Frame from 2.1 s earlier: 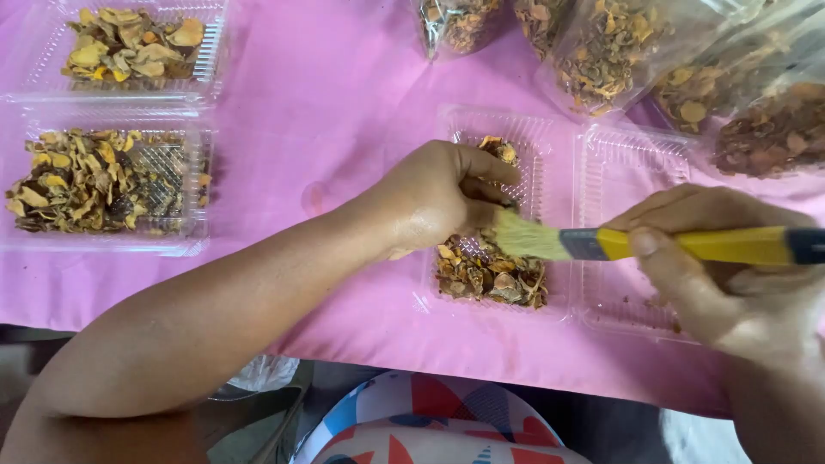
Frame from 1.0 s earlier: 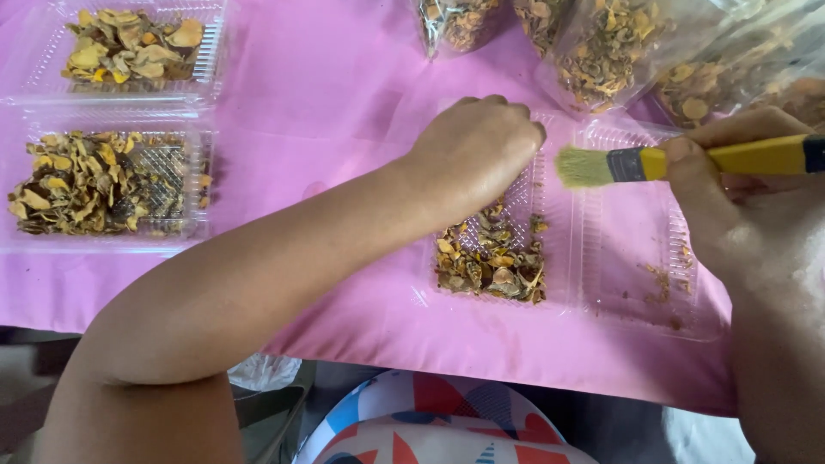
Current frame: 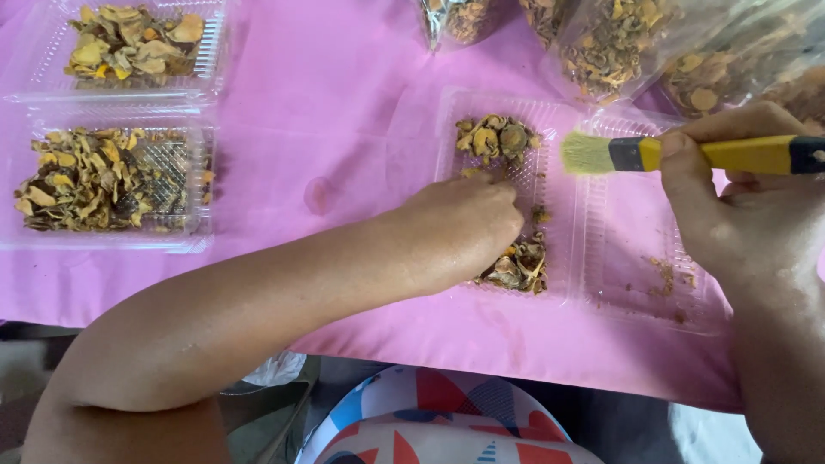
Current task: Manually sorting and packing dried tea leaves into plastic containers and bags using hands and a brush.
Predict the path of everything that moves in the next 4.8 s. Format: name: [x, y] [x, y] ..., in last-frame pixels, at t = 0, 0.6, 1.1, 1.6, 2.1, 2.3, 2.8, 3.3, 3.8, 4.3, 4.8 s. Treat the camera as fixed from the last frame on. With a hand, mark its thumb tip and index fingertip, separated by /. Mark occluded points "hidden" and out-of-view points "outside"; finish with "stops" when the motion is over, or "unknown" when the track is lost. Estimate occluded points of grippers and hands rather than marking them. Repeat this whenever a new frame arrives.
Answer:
yellow-handled paintbrush: [699, 153] [701, 158] [698, 163] [706, 194] [672, 212] [718, 154] [701, 144] [699, 147] [696, 148] stops
pinch of dried yellow-brown slices: hidden hidden hidden [516, 213] [504, 196] [517, 140] hidden hidden hidden hidden hidden
left hand: [468, 237]/[475, 254] [464, 259]/[475, 270] [442, 254]/[460, 266] [511, 209]/[530, 199] [504, 186]/[516, 170] [509, 152]/[516, 126] [494, 145]/[500, 153] [510, 227]/[520, 228] [496, 274]/[511, 297] [469, 248]/[506, 288] [466, 261]/[482, 261]
right hand: [674, 133]/[676, 142] [670, 136]/[673, 145] [665, 140]/[671, 146] [746, 174]/[725, 184] [663, 200]/[659, 189] [747, 128]/[734, 132] [680, 123]/[679, 141] [675, 122]/[681, 135] [672, 126]/[677, 135] [669, 127]/[673, 134] [663, 131]/[669, 137]

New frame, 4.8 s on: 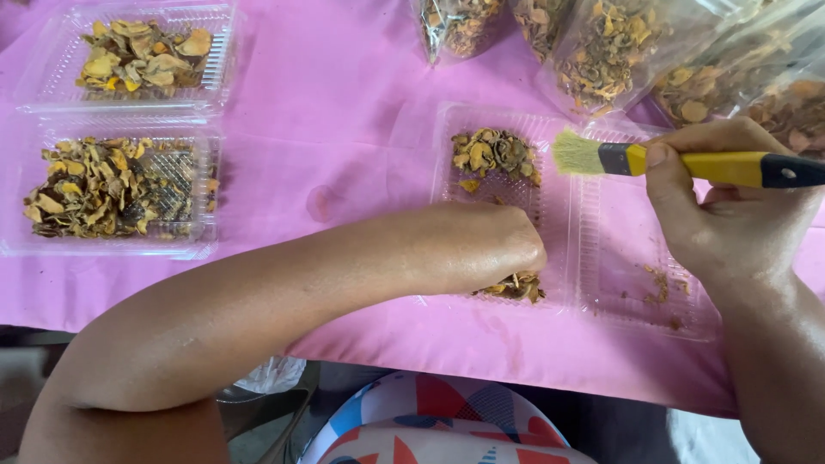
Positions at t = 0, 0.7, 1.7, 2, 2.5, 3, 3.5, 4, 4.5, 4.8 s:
yellow-handled paintbrush: [688, 164] [685, 165] [676, 221] [673, 224] [689, 226] [716, 163] [695, 169] [592, 198] stops
pinch of dried yellow-brown slices: hidden hidden [503, 210] [493, 206] [495, 201] [519, 132] hidden hidden hidden hidden
left hand: [466, 267]/[481, 266] [460, 273]/[473, 276] [493, 225]/[508, 205] [493, 207]/[505, 188] [492, 204]/[502, 183] [507, 118]/[502, 140] [468, 134]/[495, 144] [490, 188]/[488, 170] [497, 269]/[509, 266] [514, 265]/[512, 272]
right hand: [657, 141]/[662, 147] [656, 144]/[662, 149] [672, 207]/[674, 198] [687, 222]/[652, 235] [671, 213]/[666, 210] [697, 140]/[704, 146] [670, 146]/[674, 158] [560, 208]/[552, 184] [563, 206]/[564, 177] [561, 208]/[560, 178]

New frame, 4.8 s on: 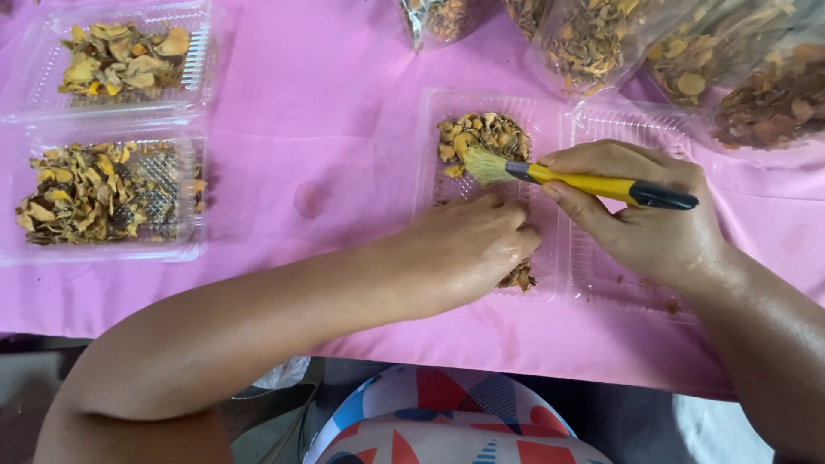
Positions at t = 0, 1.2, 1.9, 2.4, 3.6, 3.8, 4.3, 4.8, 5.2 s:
yellow-handled paintbrush: [577, 182] [580, 184] [584, 186] [692, 184] [679, 197] [684, 199] [717, 109] [705, 124] [562, 227]
pinch of dried yellow-brown slices: hidden hidden hidden [494, 215] [483, 190] [481, 169] [496, 117] hidden hidden
left hand: [505, 253]/[504, 261] [429, 242]/[504, 276] [437, 250]/[441, 255] [477, 225]/[509, 207] [476, 191]/[491, 176] [467, 173]/[481, 159] [495, 127]/[509, 108] [520, 135]/[487, 122] [402, 152]/[418, 143]
right hand: [548, 193]/[546, 162] [549, 189]/[551, 165] [552, 187]/[551, 166] [726, 191]/[712, 175] [683, 189]/[662, 184] [712, 193]/[685, 181] [729, 84]/[740, 80] [687, 103]/[698, 106] [552, 241]/[519, 222]

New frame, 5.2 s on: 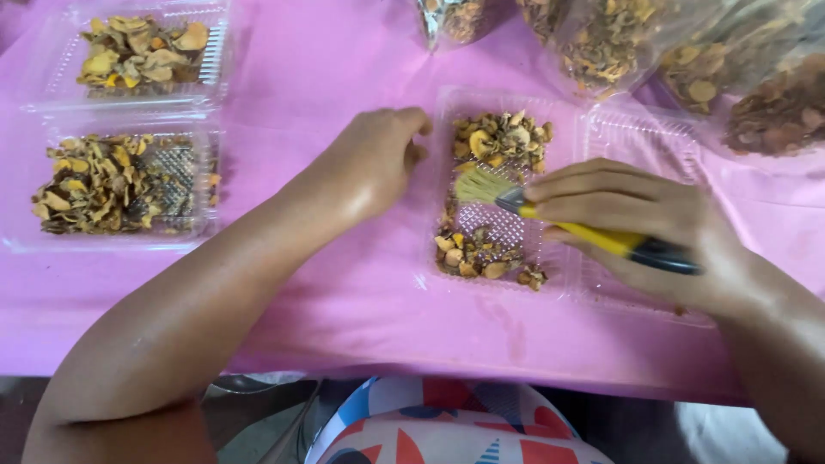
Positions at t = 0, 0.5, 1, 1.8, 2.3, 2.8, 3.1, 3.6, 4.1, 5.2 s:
yellow-handled paintbrush: [576, 226] [575, 228] [614, 231] [576, 270] [597, 266] [578, 237] [649, 238] [677, 224] [649, 227] [665, 229]
clear plastic clamshell container: [580, 209] [592, 242] [591, 232] [591, 221] [587, 218] [593, 218] [591, 218] [576, 231] stops
left hand: [414, 151]/[429, 142] [468, 205]/[457, 196] [468, 180]/[462, 168] [470, 163]/[465, 155] [466, 161]/[463, 150] [471, 160]/[467, 149] [466, 159]/[464, 152] [462, 243]/[516, 231] [484, 268]/[547, 282] [458, 273]/[488, 269]
right hand: [566, 240]/[534, 220] [552, 252]/[526, 237] [576, 248]/[554, 241] [546, 290]/[521, 279] [560, 288]/[544, 276] [539, 257]/[526, 239] [616, 247]/[585, 246] [648, 223]/[626, 212] [618, 232]/[608, 214] [631, 233]/[616, 215]

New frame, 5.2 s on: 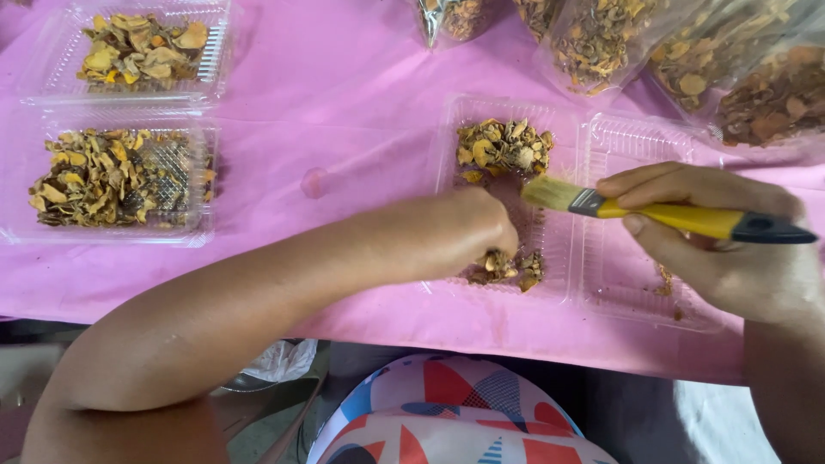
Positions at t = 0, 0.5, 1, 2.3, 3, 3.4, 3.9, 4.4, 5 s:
yellow-handled paintbrush: [664, 214] [679, 247] [677, 281] [687, 235] [651, 229] [610, 175] [641, 202] [638, 205] [637, 210]
clear plastic clamshell container: [576, 211] [576, 211] [576, 211] [576, 211] [576, 211] [555, 222] [562, 233] stops
pinch of dried yellow-brown slices: [496, 262] [504, 224] [506, 222] [518, 143] hidden hidden hidden hidden hidden
left hand: [459, 264]/[489, 258] [497, 231]/[510, 212] [497, 228]/[508, 206] [475, 134]/[483, 157] [466, 135]/[499, 122] [417, 172]/[441, 125] [419, 219]/[454, 168] [502, 296]/[506, 311] [474, 288]/[514, 309]
right hand: [630, 219]/[616, 201] [689, 240]/[680, 225] [684, 269]/[671, 252] [683, 221]/[686, 212] [613, 224]/[603, 205] [565, 172]/[561, 158] [606, 198]/[597, 182] [600, 203]/[592, 185] [599, 210]/[595, 189]

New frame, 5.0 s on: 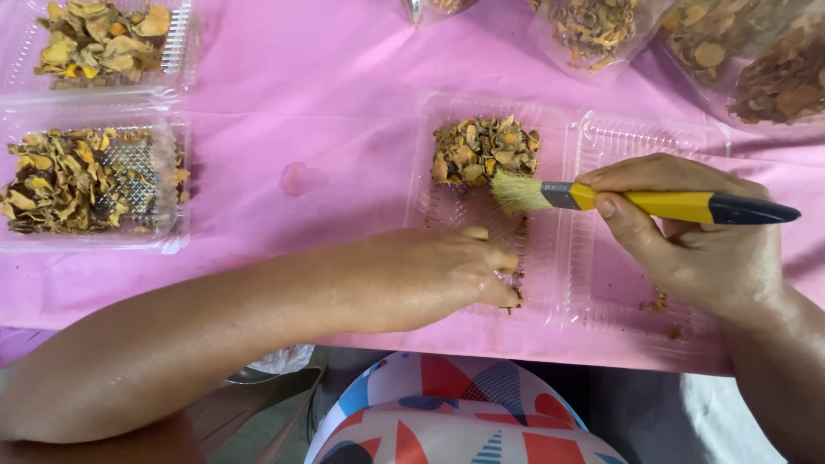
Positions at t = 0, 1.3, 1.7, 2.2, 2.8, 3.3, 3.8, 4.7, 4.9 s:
yellow-handled paintbrush: [642, 202] [632, 203] [637, 205] [657, 290] [725, 214] [716, 184] [592, 283] [649, 213] [651, 198]
clear plastic clamshell container: [563, 220] [563, 220] [563, 220] [563, 220] [563, 220] [575, 210] [581, 204] [574, 202] [569, 203]
pinch of dried yellow-brown slices: hidden hidden hidden [473, 216] [491, 149] hidden hidden hidden hidden
left hand: [465, 287]/[509, 308] [412, 282]/[426, 268] [399, 275]/[422, 266] [464, 235]/[482, 230] [502, 140]/[483, 154] [402, 116]/[420, 118] [439, 137]/[427, 80] [430, 126]/[421, 54] [472, 139]/[455, 176]
right hand: [599, 203]/[595, 179] [596, 203]/[592, 179] [603, 203]/[595, 181] [679, 297]/[651, 277] [699, 196]/[699, 183] [705, 179]/[698, 163] [543, 288]/[523, 262] [610, 207]/[591, 196] [607, 194]/[595, 185]

